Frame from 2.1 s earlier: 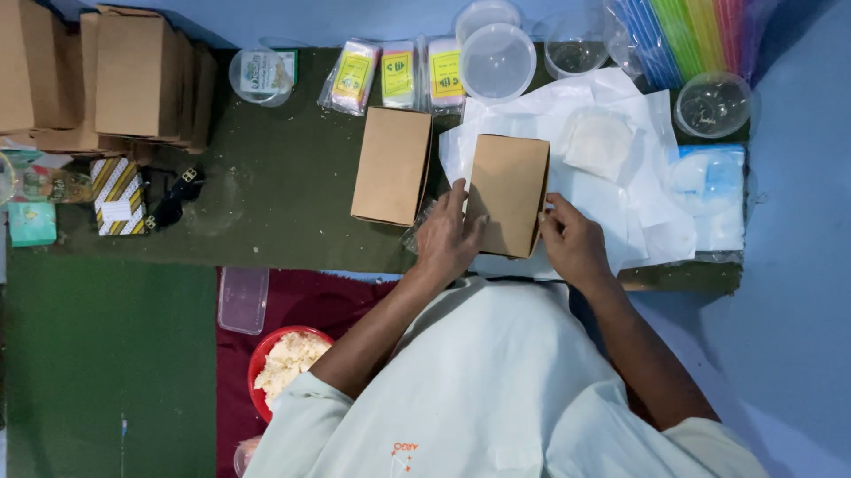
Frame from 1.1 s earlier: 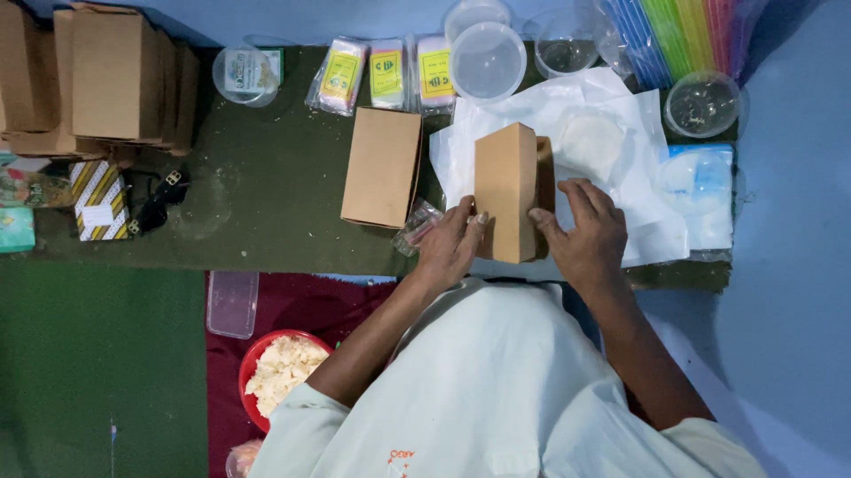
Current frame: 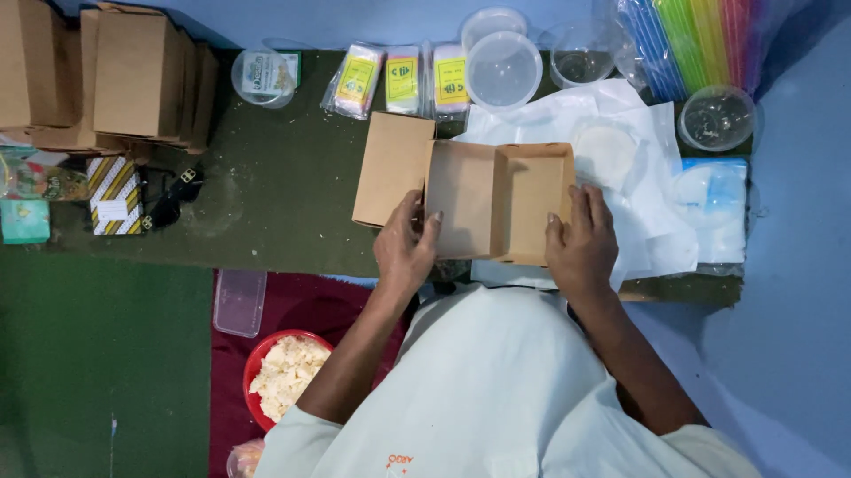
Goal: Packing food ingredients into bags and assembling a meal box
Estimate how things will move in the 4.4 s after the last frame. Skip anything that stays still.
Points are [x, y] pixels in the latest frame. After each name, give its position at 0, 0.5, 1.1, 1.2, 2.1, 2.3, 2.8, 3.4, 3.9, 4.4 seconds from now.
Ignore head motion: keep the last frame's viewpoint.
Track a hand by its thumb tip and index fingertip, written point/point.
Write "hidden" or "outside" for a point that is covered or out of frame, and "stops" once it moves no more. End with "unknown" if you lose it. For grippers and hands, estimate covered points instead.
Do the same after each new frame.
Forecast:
brown cardboard meal box: [500, 202] [487, 198] [486, 200] [485, 200] [480, 200] [482, 199] [479, 198] [482, 196] [484, 189] [485, 188]
white paper-wrapped food packet: [605, 155] [605, 155] [601, 148] [601, 148] [598, 163] [619, 158] [504, 182] [511, 180] [517, 168] [518, 171]
left hand: [439, 216]/[420, 192] [412, 202]/[407, 189] [417, 205]/[408, 190] [412, 205]/[405, 191] [407, 202]/[399, 191] [408, 203]/[399, 191] [409, 207]/[403, 195] [408, 206]/[404, 195] [407, 197]/[401, 186] [375, 227]/[375, 222]
right hand: [556, 214]/[570, 188] [548, 210]/[564, 180] [592, 169]/[604, 114] [591, 168]/[603, 116] [582, 184]/[614, 158] [595, 161]/[637, 148] [491, 183]/[524, 175] [498, 214]/[510, 182] [503, 195]/[512, 172] [509, 202]/[516, 185]

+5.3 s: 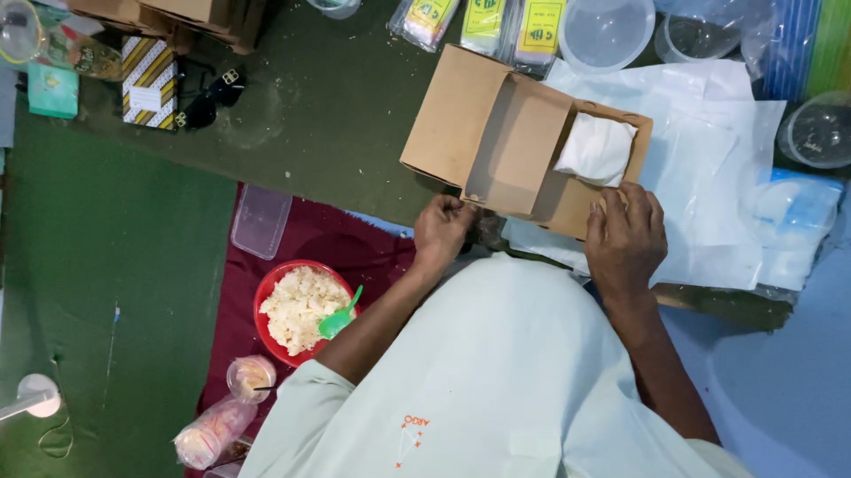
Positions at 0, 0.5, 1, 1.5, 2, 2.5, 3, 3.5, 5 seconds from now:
small clear bag of brown food: [484, 227] [486, 227] [472, 222] [473, 243] [573, 198] [555, 199] stops
left hand: [473, 210]/[461, 209] [472, 209]/[467, 205] [464, 216]/[465, 214] [457, 245]/[458, 239] [474, 232]/[474, 225] [452, 223]/[443, 212] [465, 209]/[443, 198] [469, 206]/[461, 206] [469, 224]/[450, 223]
right hand: [597, 203]/[604, 193] [598, 203]/[604, 194] [601, 210]/[606, 198] [534, 246]/[542, 216] [581, 204]/[583, 190] [575, 194]/[581, 188] [575, 194]/[582, 190] [578, 202]/[586, 192] [576, 211]/[582, 198]

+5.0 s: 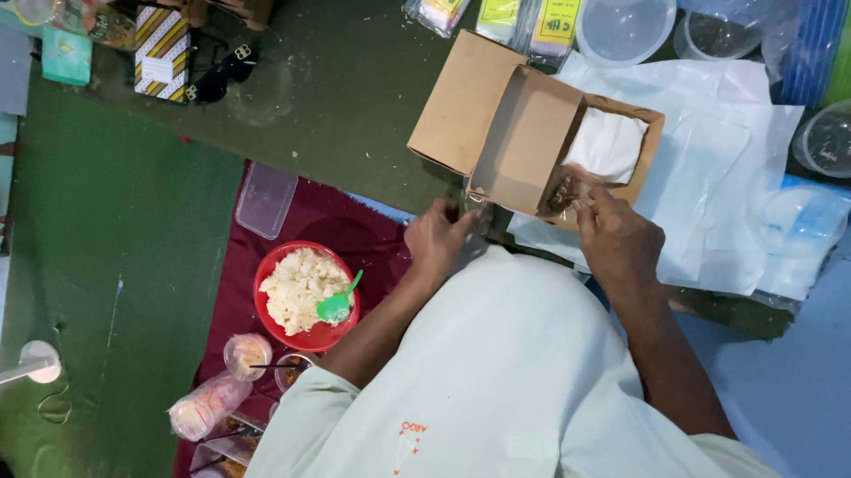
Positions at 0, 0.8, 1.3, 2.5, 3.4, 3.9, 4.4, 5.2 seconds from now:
brown cardboard meal box: [562, 149] [562, 149] [562, 149] [563, 153] [598, 159] [596, 162] [605, 158] [597, 166]
small clear bag of brown food: [564, 193] [566, 192] [581, 193] [581, 193] [581, 193] [581, 193] [581, 193] hidden
small clear bag of brown food: [472, 212] [445, 212] [495, 218] [600, 194] [609, 203] [609, 203] [609, 203] hidden
left hand: [475, 215]/[456, 213] [440, 227]/[437, 223] [486, 233]/[483, 231] [476, 201]/[459, 177] [556, 242]/[540, 170] [546, 224]/[553, 167] [543, 223]/[550, 176] [546, 220]/[559, 193]
right hand: [583, 207]/[591, 194] [582, 206]/[589, 193] [526, 232]/[534, 200] [619, 184]/[627, 171] [652, 178]/[658, 160] [655, 123]/[677, 89] [634, 83]/[621, 70] [666, 124]/[670, 106]

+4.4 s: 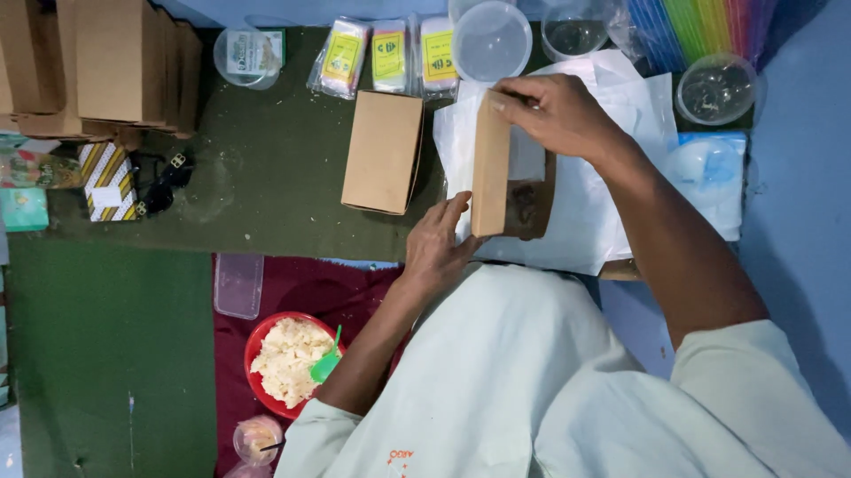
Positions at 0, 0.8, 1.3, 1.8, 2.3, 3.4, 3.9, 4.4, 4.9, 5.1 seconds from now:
brown cardboard meal box: [512, 166] [512, 174] [512, 176] [512, 175] [509, 176] [510, 169] [398, 139] [383, 146] stops
left hand: [478, 239]/[469, 196] [480, 235]/[481, 208] [479, 234]/[481, 205] [483, 227]/[467, 184] [494, 200]/[474, 172] [471, 205]/[461, 170] [356, 182]/[343, 154] [349, 174]/[344, 152] [338, 179]/[340, 165] [347, 177]/[346, 165]
right hand: [498, 103]/[489, 93] [552, 124]/[550, 108] [549, 141]/[551, 119] [549, 148]/[557, 117] [537, 183]/[547, 161] [526, 214]/[537, 182] [422, 195]/[429, 155] [387, 202]/[412, 165] [398, 203]/[412, 178] [406, 191]/[416, 182]

